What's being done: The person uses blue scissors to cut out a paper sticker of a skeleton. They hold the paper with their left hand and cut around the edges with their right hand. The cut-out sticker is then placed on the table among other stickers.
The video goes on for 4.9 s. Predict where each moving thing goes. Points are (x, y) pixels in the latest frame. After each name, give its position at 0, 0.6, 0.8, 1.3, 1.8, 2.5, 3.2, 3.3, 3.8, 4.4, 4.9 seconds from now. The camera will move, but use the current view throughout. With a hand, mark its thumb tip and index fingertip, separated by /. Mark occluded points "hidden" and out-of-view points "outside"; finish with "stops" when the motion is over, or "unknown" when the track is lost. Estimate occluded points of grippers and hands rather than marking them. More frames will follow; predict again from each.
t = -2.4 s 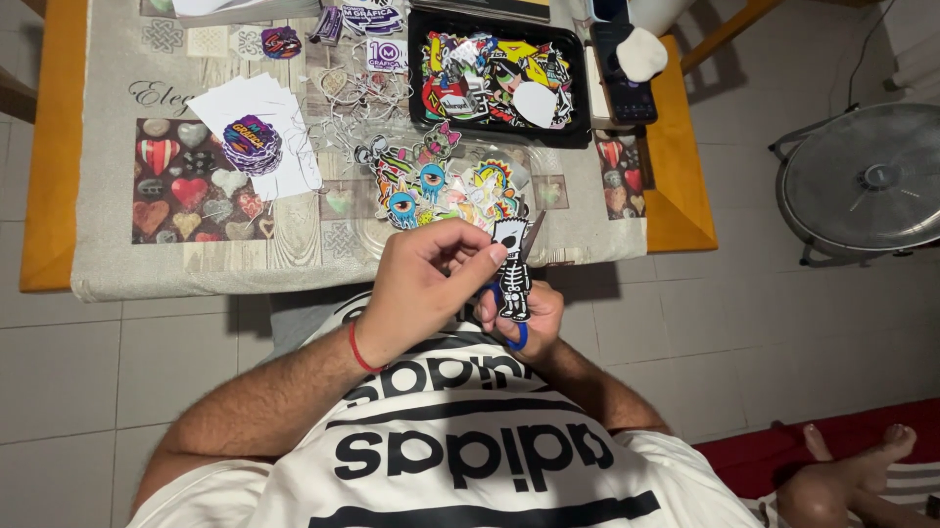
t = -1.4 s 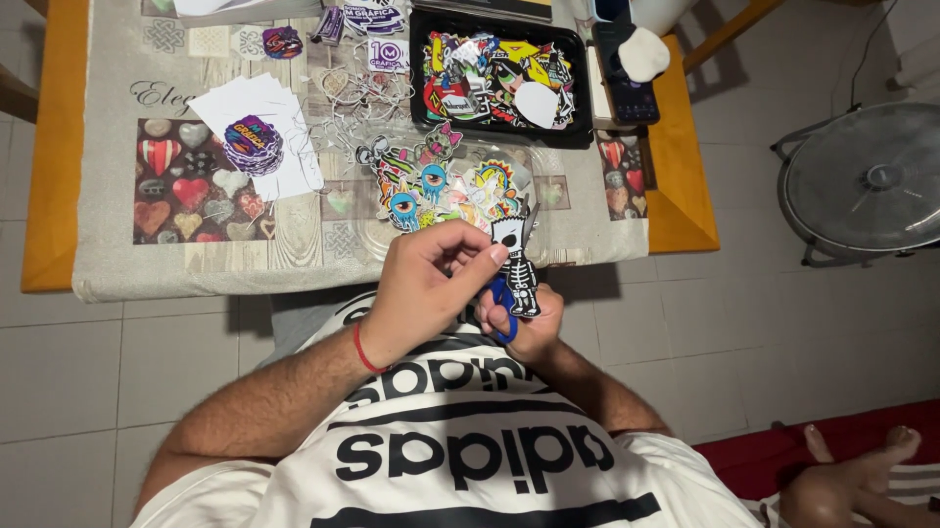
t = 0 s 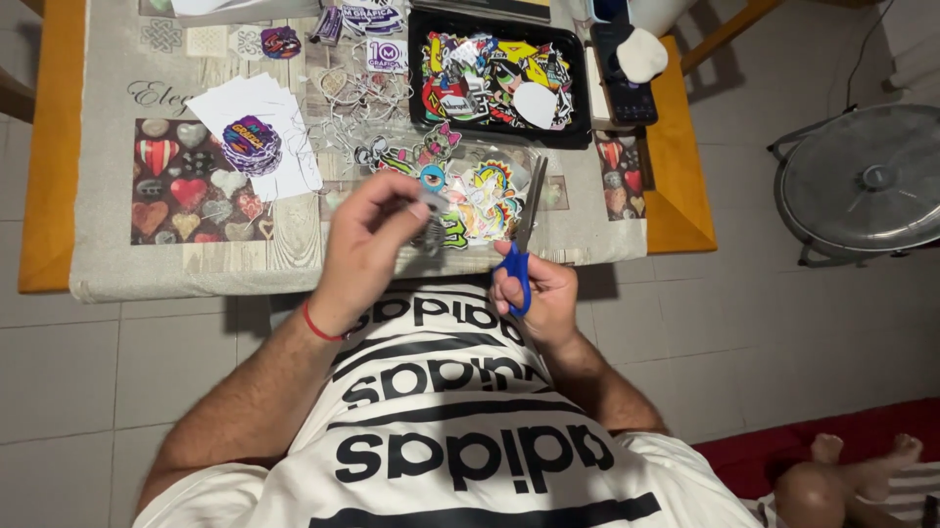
black and white skeleton sticker: (433, 201) (507, 228) (507, 253) (501, 224) (484, 185) (482, 186) (487, 196) stops
blue-handled scissors: (520, 249) (540, 241) (558, 231) (567, 216) (551, 231) (515, 270) stops
left hand: (427, 203)/(428, 197) (497, 232)/(503, 225) (502, 261)/(517, 232) (485, 235)/(477, 172) (489, 207)/(484, 216) (483, 209)/(479, 214) (489, 217)/(484, 220) stops
right hand: (502, 280)/(497, 248) (519, 280)/(516, 235) (512, 268)/(534, 216) (526, 241)/(548, 205) (516, 263)/(525, 218) (504, 319)/(483, 269) stops

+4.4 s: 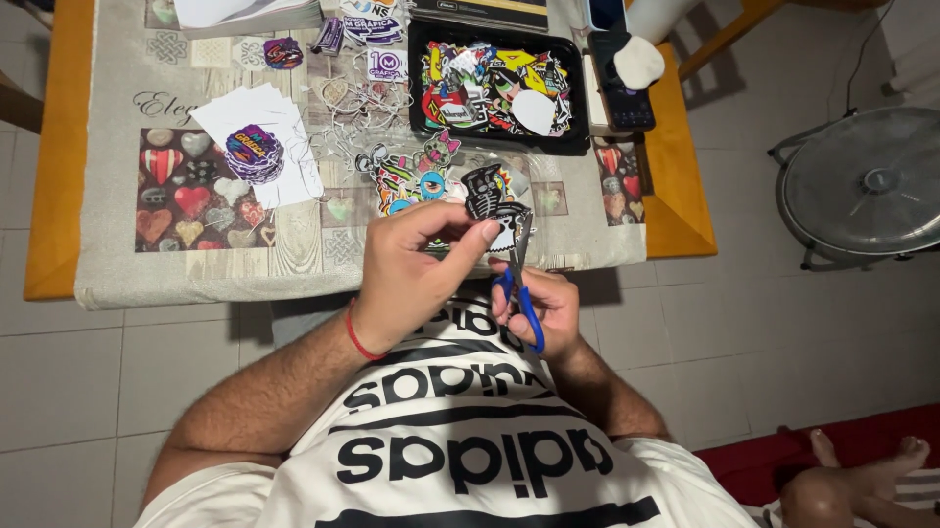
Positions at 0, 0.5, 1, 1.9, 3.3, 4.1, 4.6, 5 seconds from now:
left hand: (490, 224)/(483, 231) (487, 224)/(481, 227) (488, 225)/(481, 229) (494, 236)/(490, 240) (487, 241)/(489, 247) (487, 242)/(491, 250) (496, 238)/(493, 241) (492, 235)/(493, 237)
right hand: (507, 322)/(486, 277) (507, 322)/(486, 280) (506, 319)/(487, 281) (512, 335)/(489, 314) stops

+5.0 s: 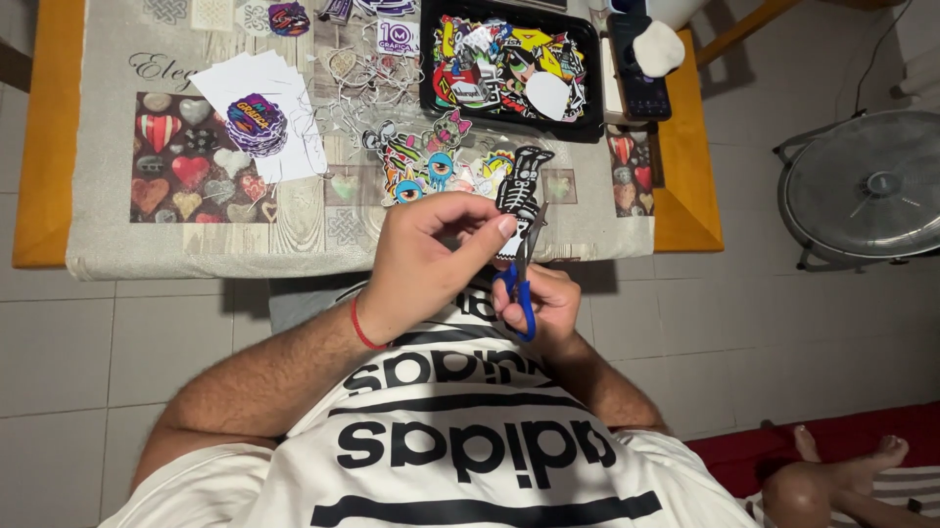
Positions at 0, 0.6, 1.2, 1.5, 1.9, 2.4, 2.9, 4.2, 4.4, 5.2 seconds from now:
black and white skeleton sticker: (519, 199) (523, 200) (528, 221) (531, 220) (529, 221) (525, 226) (522, 224) (509, 233) (517, 243) (517, 248)
left hand: (506, 221)/(506, 223) (505, 221)/(501, 222) (511, 234)/(510, 234) (509, 238)/(513, 246) (516, 243)/(519, 251) (521, 247)/(522, 259) (518, 244)/(517, 259) (504, 229)/(497, 233) (507, 238)/(502, 240) (511, 248)/(509, 245)
right hand: (501, 314)/(497, 309) (493, 311)/(487, 282) (514, 324)/(490, 308) (532, 327)/(491, 307) (529, 326)/(493, 303) (522, 324)/(495, 303) (515, 315)/(497, 305) (511, 319)/(495, 308) (526, 327)/(496, 309) (529, 329)/(495, 306)

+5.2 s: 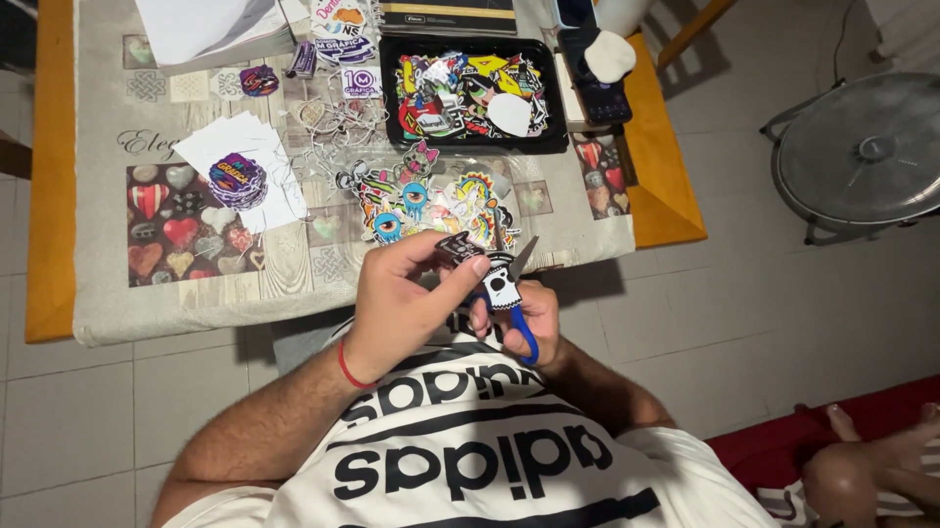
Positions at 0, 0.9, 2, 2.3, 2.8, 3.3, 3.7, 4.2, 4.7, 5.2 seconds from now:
black and white skeleton sticker: (483, 265) (492, 280) (478, 270) (479, 270) (498, 288) (505, 288) (506, 286) (504, 288) (504, 285) (479, 272)
left hand: (477, 266)/(475, 264) (490, 278)/(495, 276) (478, 253)/(482, 246) (483, 259)/(485, 253) (483, 276)/(484, 272) (487, 277)/(489, 275) (485, 276)/(489, 274) (488, 279)/(496, 276) (484, 271)/(487, 269) (471, 252)/(475, 250)
right hand: (508, 342)/(477, 324) (510, 333)/(489, 310) (490, 334)/(481, 327) (489, 334)/(482, 328) (488, 329)/(484, 325) (490, 331)/(481, 329) (492, 330)/(483, 330) (487, 331)/(480, 329) stops

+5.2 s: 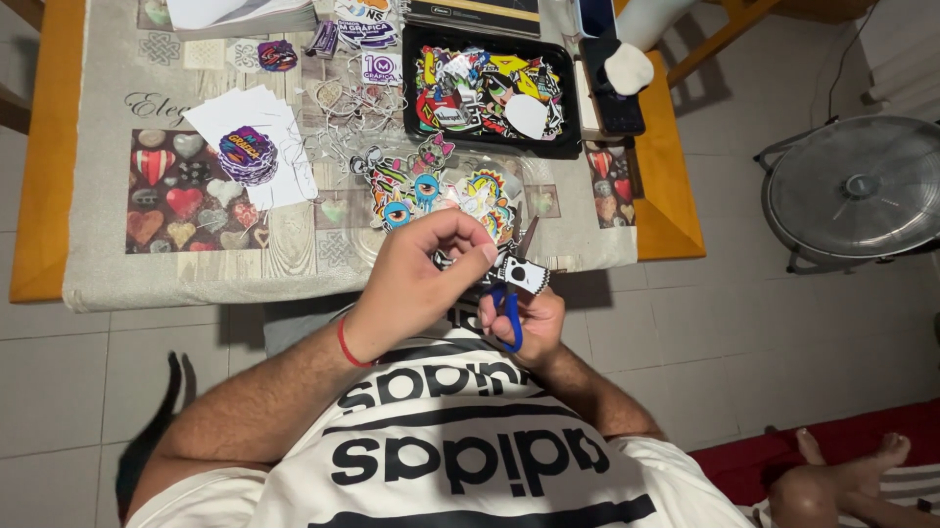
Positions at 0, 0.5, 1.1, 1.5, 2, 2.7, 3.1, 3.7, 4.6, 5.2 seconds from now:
black and white skeleton sticker: (493, 268) (488, 265) (477, 244) (483, 231) (481, 231) (485, 228) (480, 222) (483, 231) (484, 221) (476, 235)
left hand: (488, 247)/(492, 246) (492, 276)/(488, 234) (469, 248)/(461, 213) (474, 230)/(456, 190) (474, 225)/(460, 187) (478, 228)/(466, 193) (479, 231)/(480, 218) (487, 238)/(487, 224) (486, 238)/(474, 199) (486, 245)/(476, 206)
right hand: (489, 323)/(481, 322) (502, 322)/(483, 317) (497, 320)/(485, 321) (493, 323)/(483, 323) (491, 328)/(479, 324) (493, 325)/(480, 322) (495, 318)/(478, 314) (501, 327)/(478, 320) (493, 326)/(473, 287) (494, 326)/(478, 318)

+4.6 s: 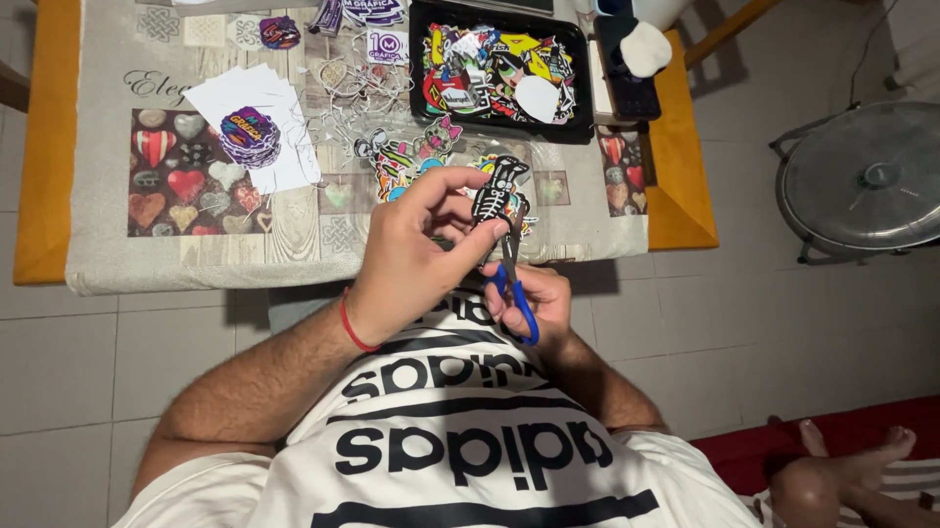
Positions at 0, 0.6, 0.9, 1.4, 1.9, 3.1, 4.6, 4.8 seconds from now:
black and white skeleton sticker: (493, 207) (485, 221) (490, 238) (499, 247) (496, 229) (519, 264) (492, 213) (495, 204)
blue-handled scissors: (511, 276) (515, 275) (524, 271) (525, 273) (525, 273) (529, 270) (516, 271) (509, 273)
left hand: (496, 225)/(484, 184) (495, 232)/(486, 191) (500, 247)/(490, 208) (519, 264)/(507, 227) (498, 248)/(483, 217) (521, 271)/(524, 269) (488, 208)/(483, 212) (492, 197)/(482, 189)
right hand: (500, 314)/(481, 275) (501, 315)/(486, 306) (507, 314)/(489, 309) (510, 312)/(497, 301) (507, 312)/(495, 309) (511, 309)/(503, 289) (496, 312)/(490, 302) (489, 312)/(479, 280)

